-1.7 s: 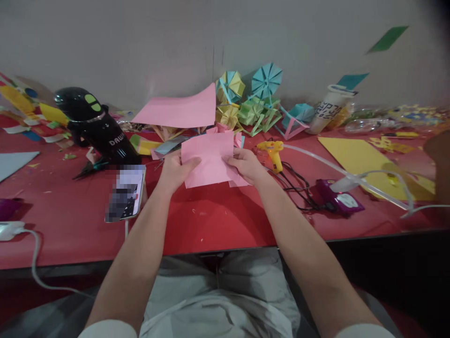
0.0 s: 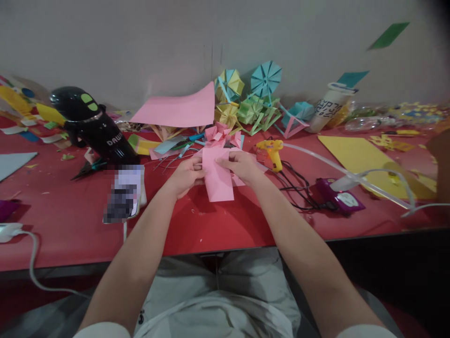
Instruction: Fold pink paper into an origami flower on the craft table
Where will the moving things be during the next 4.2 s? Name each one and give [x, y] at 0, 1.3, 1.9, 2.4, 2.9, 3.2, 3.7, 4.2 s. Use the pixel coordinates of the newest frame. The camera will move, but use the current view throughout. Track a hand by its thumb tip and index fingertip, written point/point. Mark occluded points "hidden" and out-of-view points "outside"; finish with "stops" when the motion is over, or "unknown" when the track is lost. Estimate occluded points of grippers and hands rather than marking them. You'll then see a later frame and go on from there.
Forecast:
pink origami paper sheet: [217, 174] [215, 177] [216, 177] [218, 174] [209, 170] stops
left hand: [212, 172]/[213, 160] [215, 170]/[210, 159] [215, 169]/[210, 161] [221, 173]/[217, 153] [196, 153]/[209, 155] [201, 161]/[201, 157] [202, 164]/[199, 158] [199, 165]/[200, 160]
right hand: [214, 160]/[226, 166] [212, 159]/[222, 167] [213, 159]/[226, 166] [215, 151]/[219, 156] [211, 164]/[213, 154] [219, 157]/[223, 161] [221, 157]/[229, 161] [218, 156]/[221, 163]

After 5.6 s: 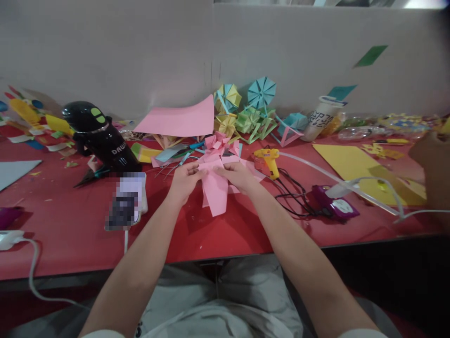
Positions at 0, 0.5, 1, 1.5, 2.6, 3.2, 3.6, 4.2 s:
pink origami paper sheet: [214, 184] [210, 183] [216, 185] [216, 185] [215, 183] [210, 178] [207, 174] [203, 170]
left hand: [210, 170]/[207, 166] [199, 165]/[198, 166] [209, 170]/[205, 169] [210, 169]/[207, 169] [208, 167]/[203, 168] [198, 163]/[195, 164] [192, 160]/[188, 162] [186, 157]/[181, 160]
right hand: [210, 168]/[219, 176] [206, 182]/[211, 181] [210, 173]/[216, 173] [210, 173]/[216, 173] unknown

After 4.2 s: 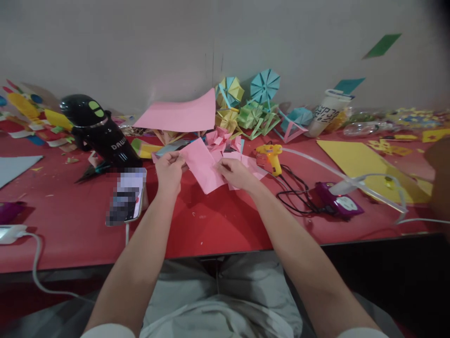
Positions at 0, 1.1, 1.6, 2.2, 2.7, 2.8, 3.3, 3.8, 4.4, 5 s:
pink origami paper sheet: [203, 166] [201, 163] [213, 178] [215, 190] [207, 180] [206, 178] [211, 180] [211, 177] [214, 170] [210, 174]
left hand: [186, 153]/[181, 155] [181, 152]/[178, 153] [200, 163]/[197, 158] [215, 181]/[216, 183] [199, 170]/[202, 172] [198, 169]/[200, 170] [207, 171]/[211, 170] [196, 171]/[198, 172] [194, 166]/[195, 169] [210, 168]/[207, 169]
right hand: [214, 165]/[224, 173] [216, 163]/[221, 169] [220, 172]/[226, 176] [217, 180]/[217, 184] [229, 172]/[229, 174] [230, 167]/[230, 170] [215, 172]/[214, 177] [221, 166]/[218, 170] [230, 152]/[229, 155] [216, 160]/[219, 162]

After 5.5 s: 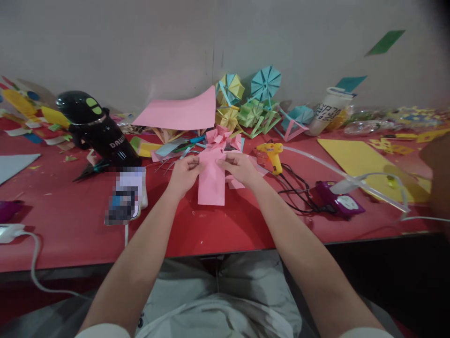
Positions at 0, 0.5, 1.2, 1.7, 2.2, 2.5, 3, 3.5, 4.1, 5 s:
left hand: [210, 164]/[205, 164] [206, 166]/[207, 162] [211, 168]/[206, 160] [207, 161]/[208, 161] [208, 165]/[208, 160] [210, 168]/[207, 161] [213, 170]/[211, 165] [215, 171]/[212, 166] stops
right hand: [214, 160]/[222, 168] [218, 165]/[215, 164] [212, 169]/[209, 164] [216, 170]/[212, 162] [216, 171]/[213, 165] [216, 172]/[213, 166] [213, 167]/[215, 168] [214, 168]/[218, 171] [213, 168]/[217, 171] [214, 162]/[220, 168]

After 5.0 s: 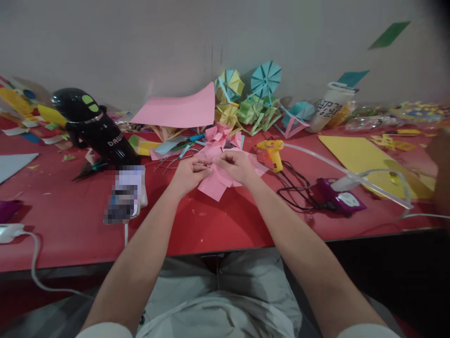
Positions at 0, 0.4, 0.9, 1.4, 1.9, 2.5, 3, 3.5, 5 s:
pink origami paper sheet: [214, 181] [215, 181] [214, 182] [207, 181] [207, 179] [209, 167] [204, 164] [212, 170] [213, 168]
left hand: [214, 172]/[212, 164] [214, 171]/[212, 163] [212, 171]/[213, 168] [204, 162]/[202, 166] [209, 163]/[207, 163] [207, 163]/[205, 162] [200, 154]/[200, 157] [211, 169]/[212, 161] [211, 165]/[205, 165]
right hand: [214, 160]/[220, 166] [214, 159]/[218, 166] [212, 164]/[219, 170] [212, 165]/[222, 172] [212, 168]/[215, 171] [217, 167]/[215, 163] [215, 172]/[203, 165] [210, 165]/[211, 161] [214, 161]/[219, 167]

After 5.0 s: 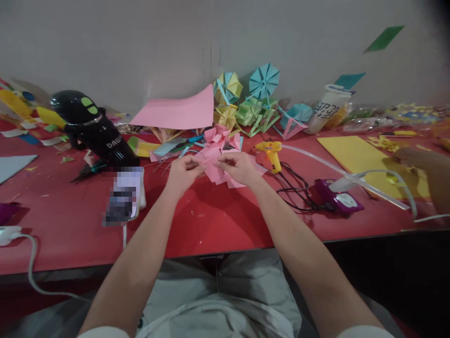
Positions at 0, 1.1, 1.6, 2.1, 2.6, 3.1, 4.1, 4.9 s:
left hand: [210, 166]/[204, 167] [201, 161]/[199, 164] [202, 162]/[201, 158] [207, 167]/[203, 154] [206, 164]/[202, 164] [205, 170]/[207, 158] [209, 176]/[211, 169] [206, 173]/[208, 167]
right hand: [212, 163]/[218, 169] [211, 167]/[213, 172] [208, 171]/[206, 159] [215, 159]/[215, 169] [209, 167]/[209, 149] [209, 166]/[207, 154] [217, 158]/[219, 158] [217, 158]/[218, 159]

